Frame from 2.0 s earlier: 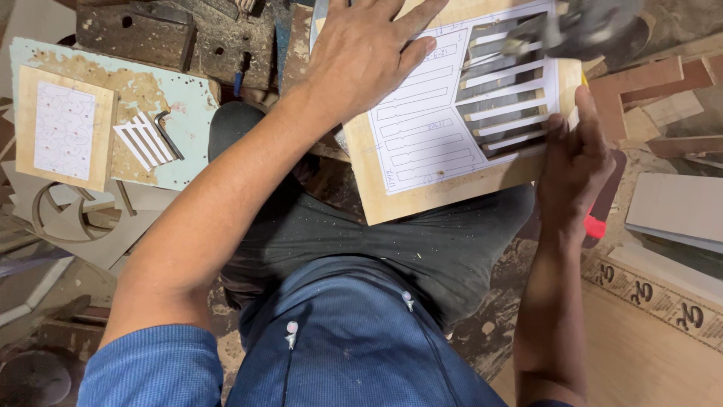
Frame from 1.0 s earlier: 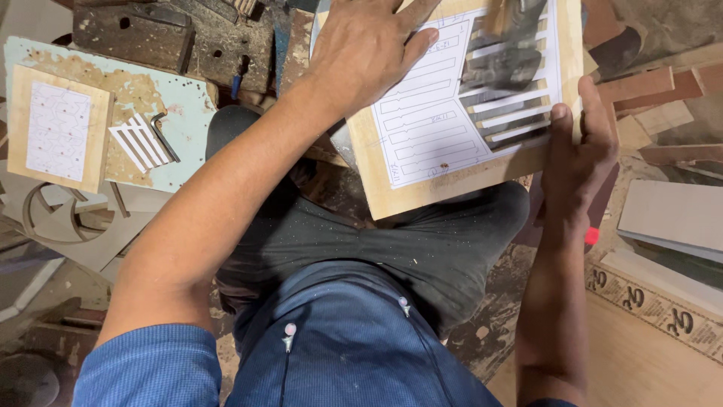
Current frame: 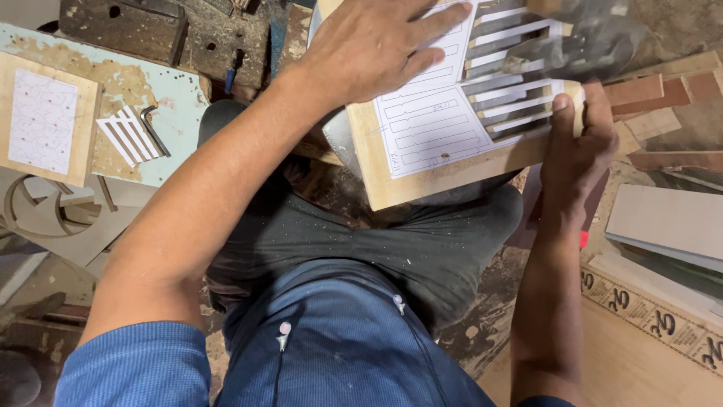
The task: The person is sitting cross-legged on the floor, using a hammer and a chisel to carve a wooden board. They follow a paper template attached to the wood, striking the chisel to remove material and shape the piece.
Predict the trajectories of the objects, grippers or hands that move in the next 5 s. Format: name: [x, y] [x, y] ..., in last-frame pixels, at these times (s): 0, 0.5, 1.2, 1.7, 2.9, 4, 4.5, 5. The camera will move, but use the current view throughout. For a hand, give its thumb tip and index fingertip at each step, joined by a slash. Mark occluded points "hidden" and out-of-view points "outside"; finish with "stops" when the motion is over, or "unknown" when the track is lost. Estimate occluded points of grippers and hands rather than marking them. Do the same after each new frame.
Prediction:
wooden board with slotted paper template: [463, 83] [466, 75] [482, 66] [480, 62] [480, 45] [481, 36] [483, 26] [486, 21]
left hand: [443, 51]/[460, 5] [447, 57]/[457, 3] [406, 183]/[419, 74] [407, 179]/[423, 78] [414, 165]/[428, 64] [412, 162]/[426, 57] [416, 155]/[428, 50] [414, 151]/[429, 46]
right hand: [562, 96]/[563, 90] [442, 174]/[463, 142] [521, 145]/[545, 115] [527, 131]/[549, 103] [535, 116]/[553, 93] [539, 114]/[555, 86] [546, 104]/[560, 74] [542, 102]/[553, 97]

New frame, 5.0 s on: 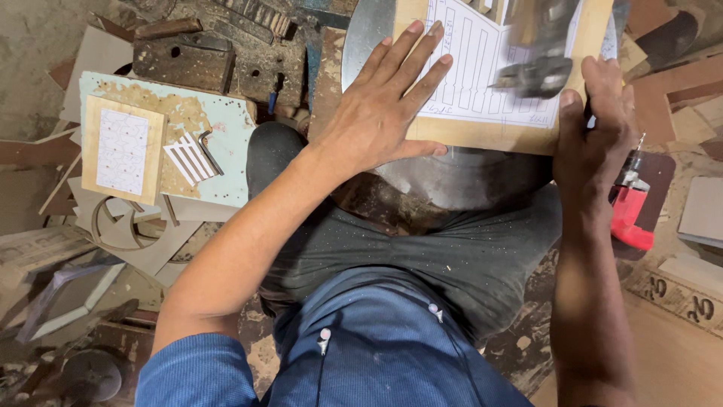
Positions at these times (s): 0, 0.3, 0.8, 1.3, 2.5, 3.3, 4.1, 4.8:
wooden board with slotted paper template: [504, 25] [502, 23] [501, 21] [503, 19] [434, 41] [413, 73] [417, 117] [463, 138]
left hand: [439, 158]/[446, 56] [441, 155]/[446, 53] [442, 149]/[448, 47] [443, 145]/[453, 44] [319, 26]/[303, 3] [310, 84]/[323, 74] [335, 88]/[320, 60] [385, 170]/[395, 156]
right hand: [573, 98]/[585, 91] [577, 94]/[580, 75] [579, 93]/[583, 72] [577, 81]/[593, 53] [513, 110]/[533, 76] [513, 93]/[521, 71] [519, 81]/[525, 51] [518, 43]/[535, 38]

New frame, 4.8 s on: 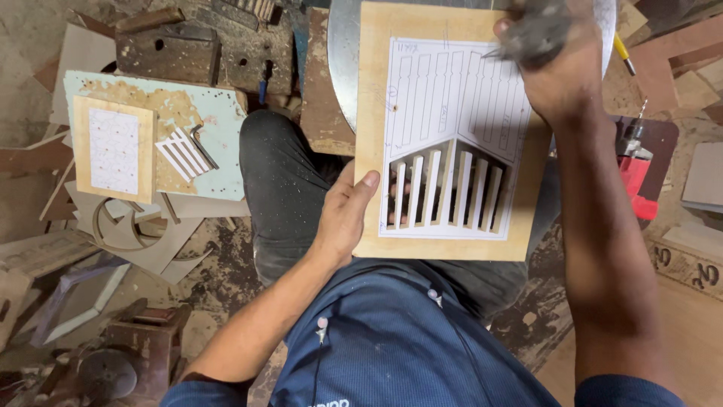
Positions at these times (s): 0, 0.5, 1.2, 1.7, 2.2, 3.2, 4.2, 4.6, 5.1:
wooden board with slotted paper template: [452, 138] [455, 133] [456, 125] [458, 121] [459, 118] [455, 105] [460, 99] [460, 95] [456, 90]
left hand: [372, 176]/[383, 159] [373, 170]/[381, 148] [375, 163]/[379, 136] [377, 157]/[376, 128] [375, 154]/[378, 132] [371, 140]/[368, 117] [374, 134]/[369, 111] [372, 130]/[365, 108] [367, 117]/[346, 97]
right hand: [506, 35]/[524, 29] [508, 29]/[531, 2] [511, 18]/outside outside outside [538, 21]/[529, 19] [550, 10]/outside [554, 6]/outside [559, 8]/outside

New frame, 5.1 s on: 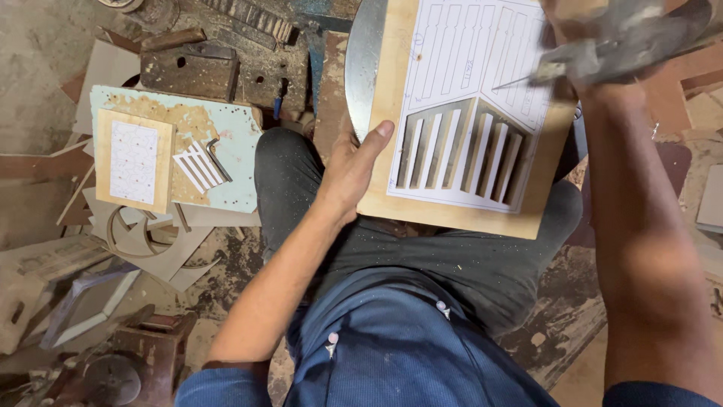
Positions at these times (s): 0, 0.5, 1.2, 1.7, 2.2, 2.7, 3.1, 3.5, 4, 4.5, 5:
wooden board with slotted paper template: [474, 99] [474, 85] [466, 66] [471, 65] [473, 56] [487, 56] [493, 70] [500, 73] [501, 74] [502, 66] [510, 64]
left hand: [389, 125]/[367, 105] [465, 183]/[449, 116] [469, 185]/[475, 124] [463, 189]/[475, 124] [453, 179]/[464, 119] [462, 156]/[441, 99] [452, 110]/[432, 51] [456, 103]/[444, 39] [461, 95]/[447, 37] [458, 95]/[444, 33] [463, 84]/[453, 26]
right hand: [577, 22]/outside [601, 35]/outside [584, 63]/[586, 49] [602, 31]/[609, 13] outside [608, 33]/[615, 19] [564, 140]/[606, 106] [545, 147]/[585, 110] [552, 145]/[581, 110] [555, 139]/[582, 104] [558, 132]/[585, 97]

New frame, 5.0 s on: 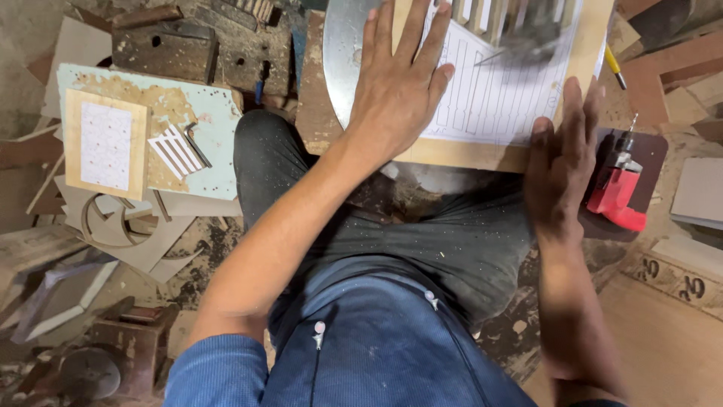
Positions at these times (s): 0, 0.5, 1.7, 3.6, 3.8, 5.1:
wooden board with slotted paper template: [497, 47] [495, 40] [499, 30] [504, 9] [502, 13] [389, 63]
left hand: [450, 67]/[441, 6] [447, 57]/outside [453, 45]/outside [467, 31]/outside [466, 35]/outside [400, 178]/[395, 120]
right hand: [543, 118]/[570, 82] [541, 115]/[566, 78] [548, 105]/[573, 66] [557, 84]/[578, 43] [518, 96]/[570, 53] [496, 101]/[507, 79]

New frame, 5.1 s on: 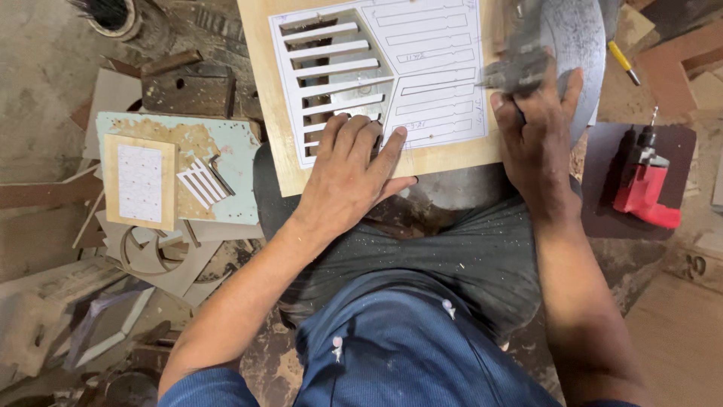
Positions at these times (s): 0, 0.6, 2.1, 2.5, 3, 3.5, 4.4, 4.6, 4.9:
wooden board with slotted paper template: [390, 77] [393, 72] [440, 150] [438, 143] [441, 138] [440, 134] [440, 121] [443, 120] [443, 115]
left hand: [408, 184]/[398, 129] [408, 157]/[384, 114] [368, 191]/[379, 180] [367, 187]/[376, 173] [368, 185]/[376, 168] [367, 179]/[372, 158] [364, 167]/[372, 147] [367, 164]/[370, 142] [366, 161]/[366, 133]
right hand: [498, 102]/[507, 79] [504, 96]/[504, 85] [503, 76]/[535, 36] [500, 57]/[497, 41] [508, 58]/[535, 21] [557, 26]/[555, 6] [578, 18]/[540, 7] [577, 31]/outside [545, 39]/[547, 4]

